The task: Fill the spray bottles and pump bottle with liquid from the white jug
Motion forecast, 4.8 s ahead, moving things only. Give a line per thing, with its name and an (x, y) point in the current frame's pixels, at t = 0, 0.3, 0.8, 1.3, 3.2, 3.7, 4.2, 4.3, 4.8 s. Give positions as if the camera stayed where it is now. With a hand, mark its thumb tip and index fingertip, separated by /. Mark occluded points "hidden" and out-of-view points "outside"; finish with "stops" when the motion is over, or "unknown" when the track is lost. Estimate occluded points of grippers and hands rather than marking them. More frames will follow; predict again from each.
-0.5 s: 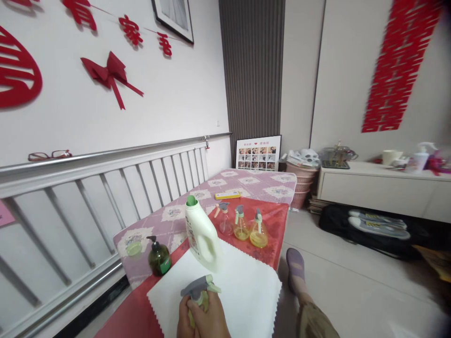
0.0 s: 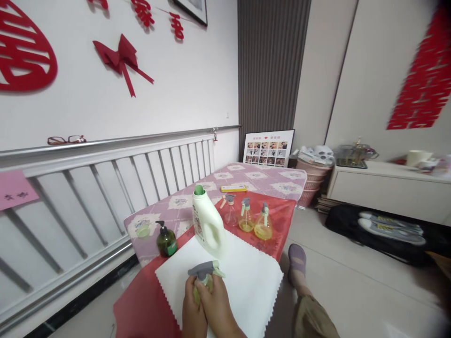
clear yellow-green spray bottle with grey trigger head: (204, 284) (204, 284) (202, 289) (225, 290) (231, 233) (231, 233) (230, 227) stops
left hand: (203, 283)/(197, 274) (204, 285)/(195, 272) (208, 300)/(190, 276) (224, 314)/(217, 273) (213, 234)/(209, 235) stops
right hand: (199, 278)/(198, 270) (202, 280)/(202, 270) (209, 284)/(206, 269) (232, 309)/(218, 268) (229, 243)/(229, 226) (235, 242)/(230, 221) (226, 233)/(231, 217) stops

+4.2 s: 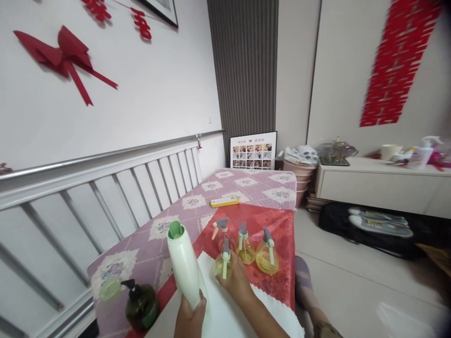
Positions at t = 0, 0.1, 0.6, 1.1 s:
right hand: (220, 275)/(225, 250) (220, 272)/(226, 247) (218, 269)/(227, 246) (233, 306)/(236, 276)

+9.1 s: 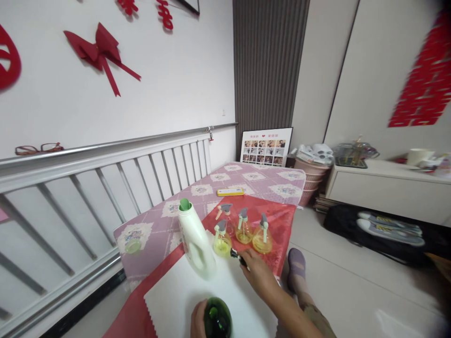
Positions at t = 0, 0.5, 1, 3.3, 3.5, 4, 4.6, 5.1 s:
white jug with green spout: (197, 240) (197, 240) (197, 240) (286, 305) (282, 304) (274, 303) (271, 301) (271, 300)
dark green pump bottle: hidden hidden (193, 303) (218, 310) (216, 309) (211, 307) stops
black pump head: (237, 256) (235, 268) stops
right hand: (244, 262)/(236, 254) (244, 288)/(235, 273) (234, 298)/(230, 288) (304, 302)/(295, 293) (291, 298)/(289, 296) (270, 292)/(280, 297) (264, 290)/(275, 294) (264, 290)/(270, 289)

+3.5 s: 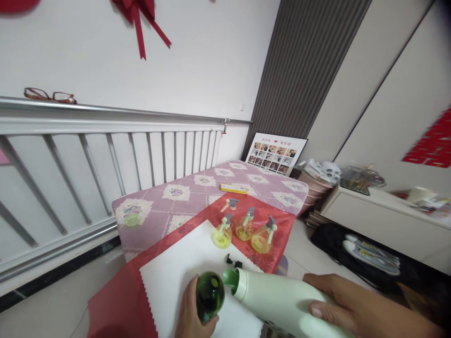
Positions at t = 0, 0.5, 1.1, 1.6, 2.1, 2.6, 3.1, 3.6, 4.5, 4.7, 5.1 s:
white jug with green spout: (288, 306) (284, 304) (282, 303) (282, 301) stops
left hand: (206, 316)/(195, 278) (202, 308)/(193, 277) stops
right hand: (308, 305)/(300, 300) (294, 295)/(294, 300) (288, 293)/(291, 297) (288, 292)/(287, 292) (286, 291)/(290, 292) (284, 290)/(289, 291) (283, 288)/(293, 293) (282, 287)/(291, 290) (280, 289)/(292, 292) stops

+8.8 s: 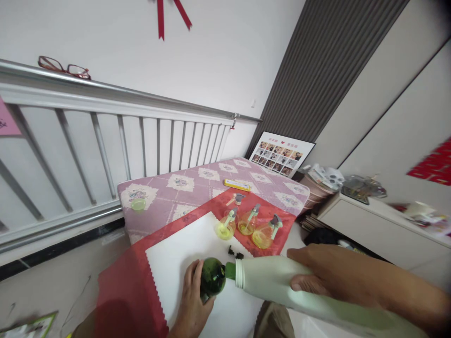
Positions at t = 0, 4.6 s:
right hand: (294, 279)/(300, 283) (284, 274)/(293, 276)

